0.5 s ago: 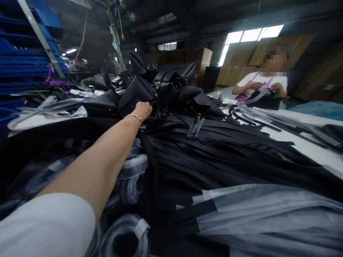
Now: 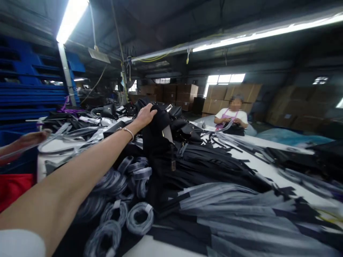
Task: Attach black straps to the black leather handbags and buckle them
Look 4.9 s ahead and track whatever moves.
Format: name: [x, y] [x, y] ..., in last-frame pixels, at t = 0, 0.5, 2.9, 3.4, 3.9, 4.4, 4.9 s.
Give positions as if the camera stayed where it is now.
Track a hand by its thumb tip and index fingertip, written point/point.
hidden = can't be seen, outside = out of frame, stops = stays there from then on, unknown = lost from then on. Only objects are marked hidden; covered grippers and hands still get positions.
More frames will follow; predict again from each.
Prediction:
black leather handbag with gold buckles: [158, 132] outside hidden hidden hidden hidden hidden
left hand: [155, 112]/[155, 112] [253, 180]/[228, 164] [197, 185]/[193, 178] [298, 217]/[289, 212] unknown

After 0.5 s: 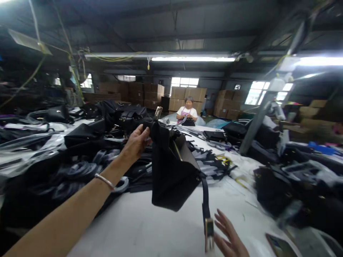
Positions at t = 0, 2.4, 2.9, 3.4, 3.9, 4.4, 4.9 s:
black leather handbag with gold buckles: [171, 170] [191, 252] stops
black strap with translucent sleeve: hidden hidden [185, 144] [233, 175] [244, 189] [240, 189] [220, 206]
left hand: [153, 129]/[153, 129] [157, 157]/[155, 154] [178, 144]/[178, 145] [190, 201]/[195, 180] [171, 197]/[177, 189] [155, 193]/[157, 188] [157, 190]/[156, 189]

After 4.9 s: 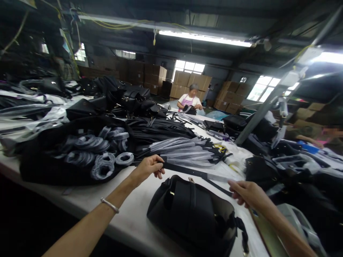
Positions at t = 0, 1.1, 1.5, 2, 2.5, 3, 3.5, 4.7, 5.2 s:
black leather handbag with gold buckles: [192, 216] [192, 216] [192, 216] [192, 216] [191, 221] [193, 225] [198, 229] [196, 225] [194, 225]
black strap with translucent sleeve: [220, 180] [192, 166] [192, 167] [191, 170] [198, 186] [205, 194] [212, 199] [212, 201] [211, 195]
left hand: [165, 164]/[163, 163] [169, 168]/[167, 162] [170, 168]/[169, 165] [167, 177]/[167, 167] [170, 185]/[172, 178] [172, 188]/[174, 182] [173, 191]/[177, 187] [170, 187]/[172, 184] [168, 182]/[169, 183]
right hand: [226, 181]/[232, 190] [171, 170]/[170, 164] [171, 171]/[170, 165] [174, 169]/[173, 171] [177, 180]/[175, 182] [179, 181]/[178, 189] [180, 186]/[178, 190] [174, 185]/[179, 180] [174, 189]/[172, 182]

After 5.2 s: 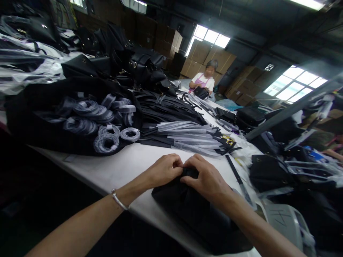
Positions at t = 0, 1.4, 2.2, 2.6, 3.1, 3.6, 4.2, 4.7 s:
black leather handbag with gold buckles: [196, 209] [194, 211] [193, 208] [191, 208] [188, 208] [186, 207] [188, 209] [204, 208]
black strap with translucent sleeve: [233, 196] [219, 178] [219, 180] [219, 179] [219, 180] [216, 177] [217, 177] [214, 179]
left hand: [180, 170]/[181, 171] [151, 169]/[155, 162] [178, 177]/[180, 177] [178, 175]/[180, 176] [177, 172]/[179, 170] [177, 174]/[178, 171] [179, 174]/[180, 172] [165, 185]/[168, 177]
right hand: [186, 178]/[184, 171] [186, 177]/[185, 169] [187, 176]/[187, 165] [187, 176]/[186, 162] [187, 173]/[186, 164] [187, 174]/[188, 168] [187, 176]/[185, 168] [240, 178]/[234, 171]

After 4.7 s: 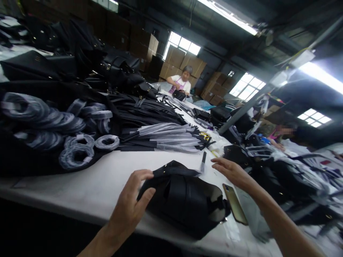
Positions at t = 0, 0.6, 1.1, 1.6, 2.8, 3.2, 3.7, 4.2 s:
black leather handbag with gold buckles: [185, 201] [182, 202] [181, 178] [183, 179] [183, 179] [183, 179] [184, 178] [184, 174]
black strap with translucent sleeve: [194, 173] [193, 176] [198, 157] [229, 174] hidden [259, 198] [280, 191] [271, 192]
left hand: [148, 189]/[151, 180] [160, 207]/[145, 187] [177, 158]/[176, 152] [169, 175]/[169, 173] unknown
right hand: [214, 168]/[210, 163] [194, 178]/[191, 183] [195, 169]/[193, 175] [227, 172]/[217, 176] [231, 174]/[223, 173] [223, 241]/[210, 237] [225, 222]/[215, 219] [228, 214]/[215, 209]

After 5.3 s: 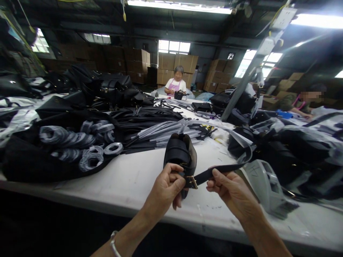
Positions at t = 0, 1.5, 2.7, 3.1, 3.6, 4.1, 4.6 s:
black strap with translucent sleeve: [247, 150] [238, 144] [215, 114] [222, 121] [215, 141] [207, 164] [202, 160]
left hand: [185, 176]/[182, 174] [190, 207]/[184, 184] [201, 206]/[200, 175] [215, 221]/[216, 191] [217, 202]/[213, 182] [217, 193]/[211, 185] [207, 182]/[206, 180]
right hand: [213, 169]/[211, 174] [205, 168]/[203, 174] [187, 203]/[189, 181] [199, 209]/[200, 188] unknown

